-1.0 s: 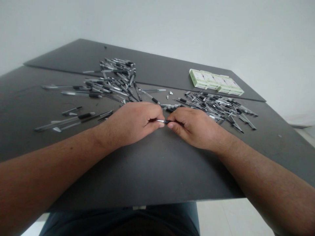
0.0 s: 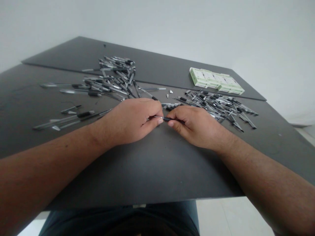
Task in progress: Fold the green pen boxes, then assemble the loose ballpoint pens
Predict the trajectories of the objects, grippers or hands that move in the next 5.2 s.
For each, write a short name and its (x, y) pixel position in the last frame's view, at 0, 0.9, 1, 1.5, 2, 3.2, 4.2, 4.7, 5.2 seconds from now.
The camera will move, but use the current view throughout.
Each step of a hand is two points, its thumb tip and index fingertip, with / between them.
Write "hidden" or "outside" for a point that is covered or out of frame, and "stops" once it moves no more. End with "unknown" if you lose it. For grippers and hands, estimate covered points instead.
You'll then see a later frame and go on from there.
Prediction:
clear ballpoint pen with black grip: (170, 119) (182, 107) (181, 107) (180, 110) stops
clear pen cap with clip: hidden (156, 127) (151, 126) (153, 123) (155, 121) (158, 126) (156, 99) (157, 100) (159, 103)
left hand: (158, 118)/(155, 122) (151, 122)/(148, 122) (151, 127)/(148, 126) (151, 119)/(150, 123) (151, 122)/(148, 123) (151, 125)/(153, 128) (147, 98)/(150, 98) (148, 99)/(152, 98) (151, 102)/(154, 102)
right hand: (167, 123)/(165, 124) (175, 108)/(171, 111) (175, 109)/(170, 111) (173, 111)/(168, 112) (173, 111)/(167, 111) (172, 115)/(166, 114) (173, 111)/(166, 109) stops

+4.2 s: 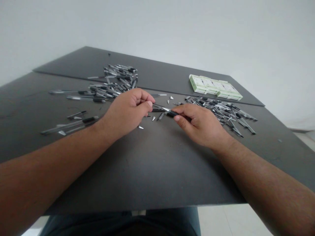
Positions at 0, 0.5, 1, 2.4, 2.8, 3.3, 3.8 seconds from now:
clear ballpoint pen with black grip: (179, 115) (179, 116) (179, 116) (178, 116) (178, 117) (177, 117) (187, 104)
clear pen cap with clip: (157, 106) (158, 106) (160, 109) (162, 110) (162, 112) (162, 111) (176, 99)
left hand: (149, 104)/(152, 105) (150, 106)/(153, 104) (153, 108)/(155, 108) (159, 111)/(155, 114) (159, 113)/(155, 116) (160, 110)/(156, 110) (163, 122)/(160, 124)
right hand: (174, 117)/(167, 115) (176, 116)/(167, 114) (175, 117)/(167, 114) (175, 117)/(170, 116) (175, 118)/(169, 118) (173, 117)/(167, 116) (184, 105)/(181, 104)

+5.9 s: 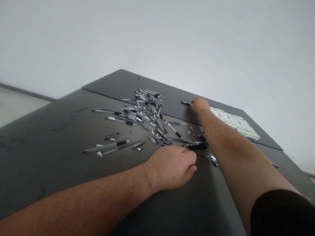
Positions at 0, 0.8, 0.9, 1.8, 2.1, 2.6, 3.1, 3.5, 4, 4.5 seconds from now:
left hand: (194, 168)/(187, 168) (188, 160)/(185, 163) (186, 157)/(184, 161) (180, 145)/(178, 147) (179, 144)/(177, 146) (166, 132)/(167, 131) (166, 135)/(166, 136) (169, 136)/(167, 137) (167, 139)/(167, 139) (165, 139)/(166, 141)

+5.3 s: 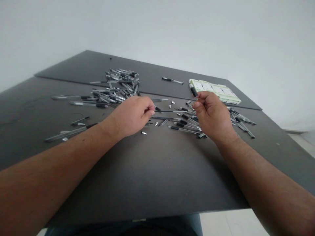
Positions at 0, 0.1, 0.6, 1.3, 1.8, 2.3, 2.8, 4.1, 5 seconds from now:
clear pen barrel with black grip: (197, 99) (201, 102) (197, 112) (198, 108) (197, 109) (189, 115) (187, 116) (184, 119) (184, 119)
thin ink refill: (168, 111) (169, 112) (168, 112) (167, 106) (166, 106) (161, 110) (152, 101) (152, 98) (151, 98)
left hand: (150, 111)/(150, 113) (151, 111)/(151, 113) (150, 110)/(151, 112) (152, 105)/(150, 106) (151, 104)/(148, 105) (162, 107)/(158, 106) (154, 84)/(149, 97) (146, 82)/(146, 92) (147, 83)/(146, 92)
right hand: (193, 104)/(191, 99) (190, 104)/(190, 105) (181, 112)/(190, 119) (182, 107)/(190, 115) (181, 108)/(190, 117) (174, 114)/(184, 123) (180, 112)/(178, 117) (177, 118)/(180, 123) (175, 118)/(179, 124)

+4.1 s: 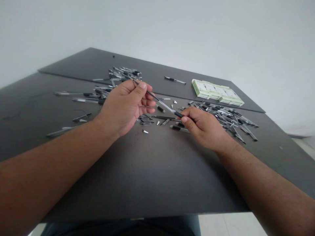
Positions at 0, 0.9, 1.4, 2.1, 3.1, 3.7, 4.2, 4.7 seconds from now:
thin ink refill: (155, 96) (154, 97) (155, 98) (160, 103) (184, 119) (183, 121) stops
left hand: (150, 80)/(149, 90) (151, 81)/(150, 91) (154, 79)/(150, 90) (161, 93)/(160, 100) (143, 129)/(144, 131) (143, 131)/(144, 134) (144, 134)/(146, 137) (146, 132)/(148, 133)
right hand: (180, 118)/(182, 122) (178, 118)/(182, 124) (177, 118)/(182, 124) (178, 118)/(180, 124) (175, 118)/(177, 120) (174, 121)/(176, 121) stops

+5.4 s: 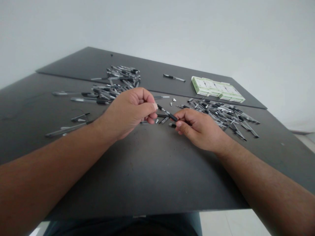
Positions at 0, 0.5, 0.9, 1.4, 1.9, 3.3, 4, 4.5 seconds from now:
silver cone pen tip: (158, 108) (160, 113) (162, 118) (162, 116) (164, 116) (165, 122) stops
left hand: (158, 110)/(150, 106) (158, 113)/(154, 111) (160, 119)/(157, 116) (162, 120)/(162, 114) (164, 119)/(160, 122) (164, 123)/(161, 126) (163, 123)/(160, 127) (162, 123)/(162, 123)

